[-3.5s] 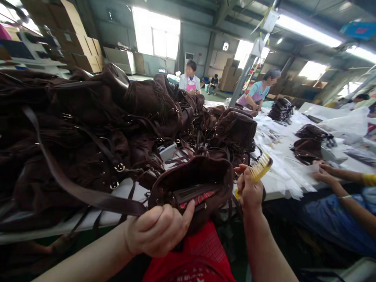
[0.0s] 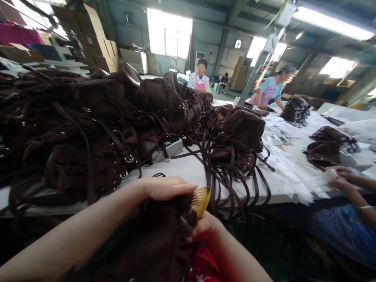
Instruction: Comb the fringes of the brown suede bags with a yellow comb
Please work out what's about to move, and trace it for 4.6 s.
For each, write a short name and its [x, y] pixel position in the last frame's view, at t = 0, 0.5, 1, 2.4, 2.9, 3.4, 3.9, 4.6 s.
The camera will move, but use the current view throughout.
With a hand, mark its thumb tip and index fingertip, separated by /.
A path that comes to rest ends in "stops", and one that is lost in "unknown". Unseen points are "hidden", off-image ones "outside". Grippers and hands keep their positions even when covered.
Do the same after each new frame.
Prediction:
yellow wide-tooth comb: [201, 204] [199, 196] [185, 230] [204, 187] [177, 211] [174, 204] [174, 182] [178, 215]
brown suede fringed bag: [162, 239] [155, 270] [151, 263] [159, 258] [162, 259] [162, 261] [169, 264] [155, 259]
left hand: [196, 184]/[197, 198] [186, 237]/[190, 235] [178, 227]/[183, 222] [187, 229]/[189, 240] [192, 238]/[195, 255] [204, 240]/[188, 259] [209, 254]/[200, 258] [186, 229]/[185, 236]
right hand: [190, 239]/[185, 232] [195, 213]/[193, 208] [184, 264]/[178, 235] [200, 195]/[200, 193] [184, 217]/[184, 218] [184, 207]/[183, 209] [180, 185]/[181, 190] [184, 216]/[187, 218]

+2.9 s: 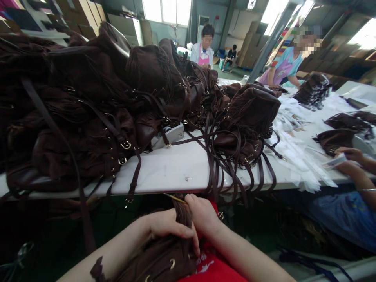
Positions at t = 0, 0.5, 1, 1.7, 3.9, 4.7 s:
yellow wide-tooth comb: [179, 200] [175, 193] [175, 171] [179, 205] [202, 167] [197, 172]
brown suede fringed bag: [162, 256] [162, 254] [170, 255] [155, 251] [163, 179] [162, 190]
left hand: [194, 234]/[196, 251] [206, 234]/[190, 251] [212, 247]/[202, 250] [187, 222]/[187, 227] unknown
right hand: [186, 206]/[186, 207] [186, 196]/[184, 198] [181, 174]/[183, 180] [185, 207]/[189, 207] [197, 167]/[193, 164] [194, 178]/[190, 174]

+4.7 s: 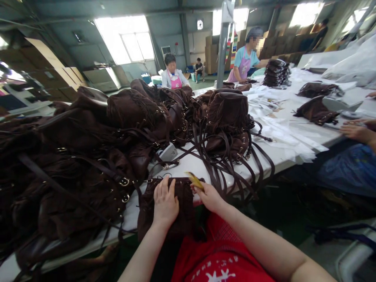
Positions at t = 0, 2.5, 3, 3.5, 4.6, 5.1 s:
yellow wide-tooth comb: [196, 183] hidden hidden [189, 179] [193, 231] [198, 215]
brown suede fringed bag: [169, 211] [151, 259] [155, 256] [160, 252] [184, 281] outside
left hand: [174, 195]/[175, 181] [174, 227]/[184, 227] unknown

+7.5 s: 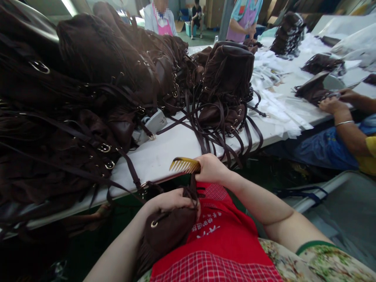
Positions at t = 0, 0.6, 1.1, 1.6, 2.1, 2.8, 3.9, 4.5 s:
yellow wide-tooth comb: [188, 165] [178, 189] [168, 177] [175, 157] [168, 185] [181, 155] [195, 145] [198, 149]
brown suede fringed bag: [167, 230] [158, 233] [169, 242] [180, 252] [145, 240] [167, 225] [153, 198] [134, 161]
left hand: [199, 206]/[199, 218] [186, 197]/[185, 214] unknown
right hand: [196, 175]/[197, 173] [187, 189]/[187, 192] [177, 180]/[175, 182] [177, 162]/[180, 164] [177, 188]/[179, 192] [186, 159]/[188, 164] [186, 149]/[186, 146] [195, 144]/[192, 151]

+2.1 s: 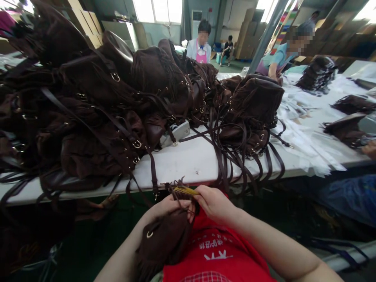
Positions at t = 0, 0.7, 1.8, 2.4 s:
yellow wide-tooth comb: [187, 191] [201, 166] [220, 159] [221, 164]
brown suede fringed bag: [164, 237] [183, 230] [181, 198] [160, 161]
left hand: [193, 203]/[191, 219] outside [181, 162]/[188, 158] [137, 135]/[138, 137]
right hand: [196, 196]/[196, 201] [206, 170]/[207, 175] [211, 161]/[210, 158] [221, 158]/[215, 164]

